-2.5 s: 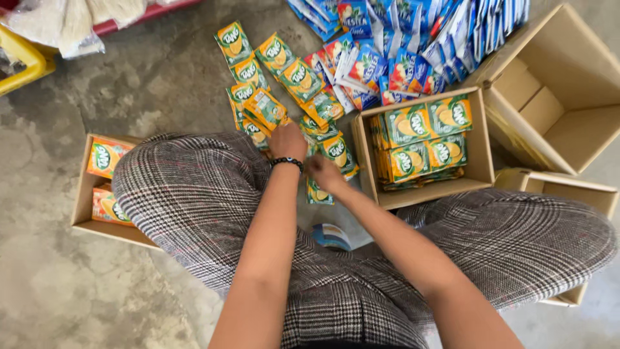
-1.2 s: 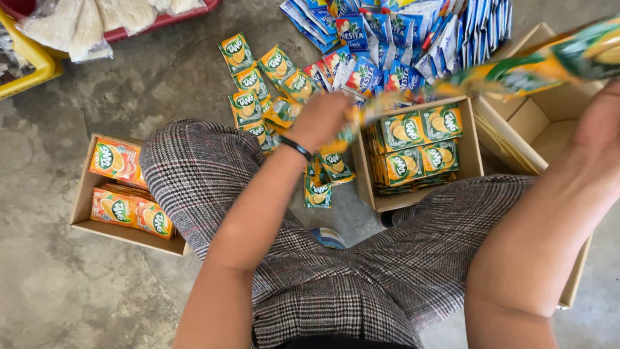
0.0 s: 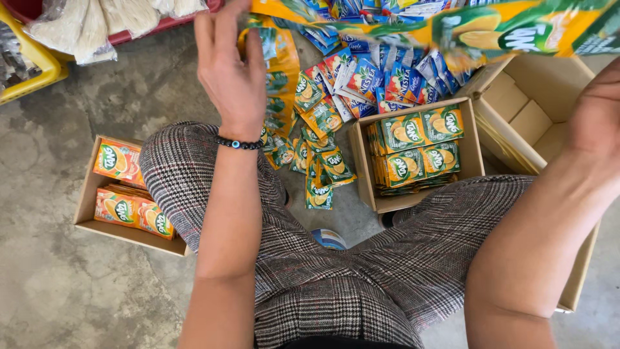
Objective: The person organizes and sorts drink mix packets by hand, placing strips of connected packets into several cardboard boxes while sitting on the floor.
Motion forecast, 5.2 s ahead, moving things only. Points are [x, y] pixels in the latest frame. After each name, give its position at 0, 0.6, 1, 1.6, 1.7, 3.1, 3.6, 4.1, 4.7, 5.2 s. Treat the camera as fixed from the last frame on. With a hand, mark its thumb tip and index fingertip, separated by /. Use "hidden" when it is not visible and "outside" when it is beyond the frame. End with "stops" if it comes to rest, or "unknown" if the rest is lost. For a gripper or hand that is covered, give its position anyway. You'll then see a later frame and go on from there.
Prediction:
green and orange Tang packet strip: [378, 27] [413, 74] [400, 38] [358, 96] [355, 120] [330, 85] [336, 86] [417, 92] [436, 127] [439, 117]
left hand: [249, 32]/[240, 3] [310, 92]/[311, 79] [275, 36]/[282, 13] [340, 99]/[354, 79] [341, 98]/[346, 78] [312, 60]/[300, 26] [313, 64]/[302, 23] [348, 115]/[341, 67] [370, 132]/[386, 102] [357, 96]/[369, 76]

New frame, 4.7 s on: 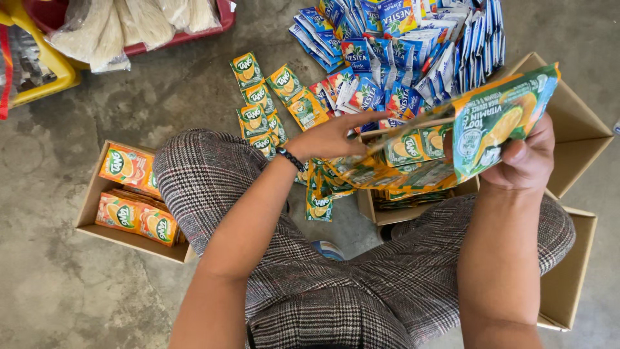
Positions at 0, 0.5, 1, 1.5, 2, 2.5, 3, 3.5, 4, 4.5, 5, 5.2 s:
green and orange Tang packet strip: [436, 145] [437, 135] [342, 100] [339, 96] [348, 89] [298, 90] [251, 84] [327, 111] [405, 106] [408, 110] [371, 95] [306, 86]
left hand: [370, 146]/[387, 118] [359, 110]/[370, 92] [276, 46]/[285, 24] [287, 47]/[301, 53] [346, 76]/[342, 60] [253, 35]/[256, 12] [158, 22]/outside [296, 57]/[287, 27] [377, 119]/[382, 88] [395, 140]/[387, 101] [367, 103]/[359, 77] [276, 45]/[279, 28]
right hand: [519, 152]/[497, 109] [538, 151]/[503, 107] [402, 143]/[398, 92] [368, 134]/[360, 112] [366, 117]/[362, 97] [344, 158]/[338, 132] [350, 156]/[344, 147] [420, 136]/[417, 117] [438, 85]/[435, 74] [445, 78]/[449, 78] [465, 88]/[401, 79] [346, 156]/[337, 138]

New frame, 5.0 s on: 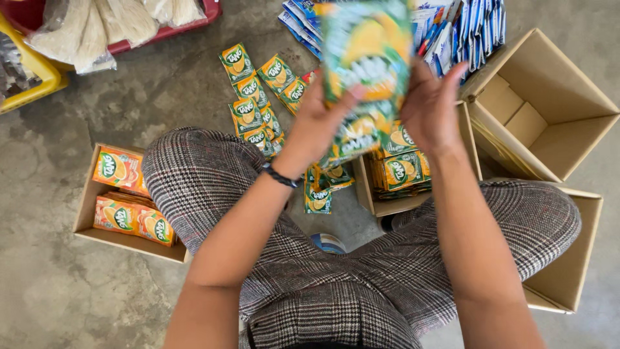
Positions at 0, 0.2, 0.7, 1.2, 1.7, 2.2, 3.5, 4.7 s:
green and orange Tang packet strip: [363, 82] [297, 77] [244, 75] [364, 104] [389, 115] [364, 112] [388, 114] [423, 169]
left hand: [359, 91]/[351, 64] [261, 36]/[264, 19] [133, 32]/[116, 11] [333, 76]/[323, 54] [356, 98]/[371, 86] [366, 108]/[363, 94] [386, 101]/[378, 80] [396, 184]/[379, 159]
right hand: [461, 69]/[394, 64] [343, 147]/[334, 130] [383, 150]/[379, 107] [467, 110]/[496, 89] [432, 78]/[451, 48] [458, 66]/[455, 51] [413, 155]/[392, 118] [454, 158]/[466, 144]

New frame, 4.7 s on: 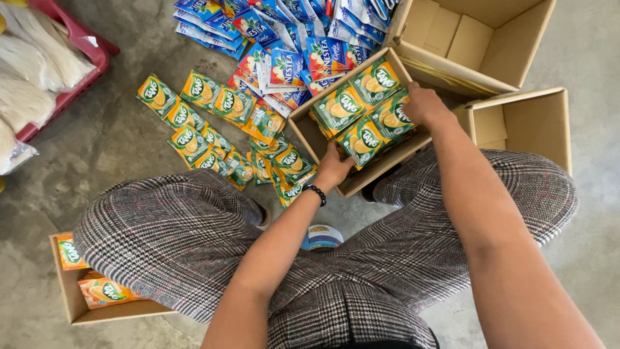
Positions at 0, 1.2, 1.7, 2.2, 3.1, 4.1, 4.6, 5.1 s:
green and orange Tang packet strip: [378, 131] [362, 146] stops
green and orange Tang packet strip: [288, 170] [288, 170] [282, 180] [261, 149] [238, 136] [199, 127] [146, 139] [91, 185]
left hand: [356, 158]/[332, 139] [338, 139]/[345, 117] [286, 164]/[275, 171] [259, 131]/[255, 134] [200, 136]/[185, 90] [203, 112]/[188, 78] [35, 111]/[35, 88] outside
right hand: [403, 108]/[411, 88] [375, 94]/[369, 84] [298, 172]/[297, 170] [285, 115]/[274, 109] [280, 62]/[259, 64] [246, 87]/[252, 91] [262, 182]/[250, 162] [272, 168]/[237, 122]

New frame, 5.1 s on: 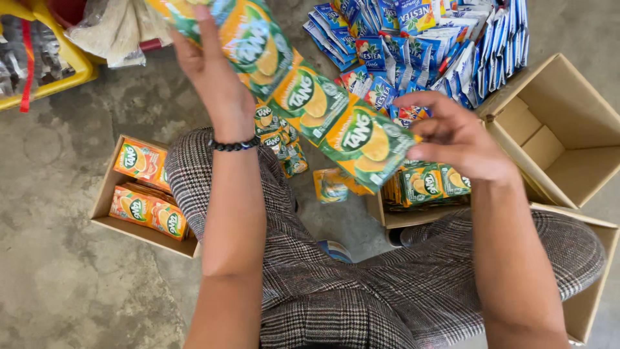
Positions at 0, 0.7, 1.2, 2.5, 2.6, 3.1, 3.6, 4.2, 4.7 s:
green and orange Tang packet strip: [300, 97] [437, 107] [402, 102] [406, 118] [415, 115] [439, 129] [466, 135] [483, 133] [460, 137]
left hand: [198, 18]/outside [398, 106]/[406, 86] [388, 98]/[383, 76] [354, 73]/[352, 65] [369, 85]/[368, 75] [418, 137]/[410, 112] [429, 146]/[425, 134] [427, 133]/[406, 117] [410, 155]/[416, 132]
right hand: [412, 155]/[400, 107] [484, 73]/[517, 35] [456, 77]/[459, 42] [461, 163]/[467, 107] [454, 143]/[472, 81] [443, 99]/[476, 60] [461, 111]/[467, 94] [488, 139]/[494, 138] [452, 157]/[469, 137]

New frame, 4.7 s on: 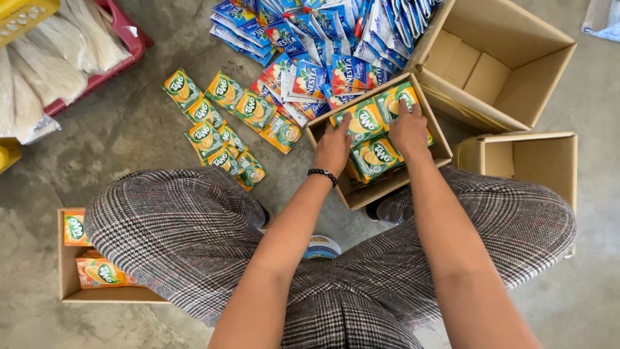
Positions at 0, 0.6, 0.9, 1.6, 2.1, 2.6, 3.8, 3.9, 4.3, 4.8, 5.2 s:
green and orange Tang packet strip: [376, 112] [362, 137] stops
green and orange Tang packet strip: [205, 125] [205, 125] [205, 125] [216, 138] [224, 110] [249, 124] [214, 143] [221, 153] [221, 166] [221, 184] [214, 137]
left hand: [351, 137]/[348, 112] [236, 155]/[241, 158] [233, 162]/[221, 160] [240, 166]/[233, 174] [213, 111]/[209, 112] [255, 152]/[247, 144] [92, 149]/[101, 134] [88, 152]/[96, 138] [66, 163]/[74, 144] [71, 162]/[79, 145] [74, 162]/[83, 138]
right hand: [394, 124]/[405, 98] [277, 151]/[272, 140] [284, 174]/[277, 167] [281, 171]/[276, 163] [285, 110]/[281, 97] [279, 102]/[263, 111] [296, 129]/[283, 116] [302, 125]/[290, 109] [287, 122]/[284, 128] [282, 167]/[297, 166] [294, 131]/[283, 111]

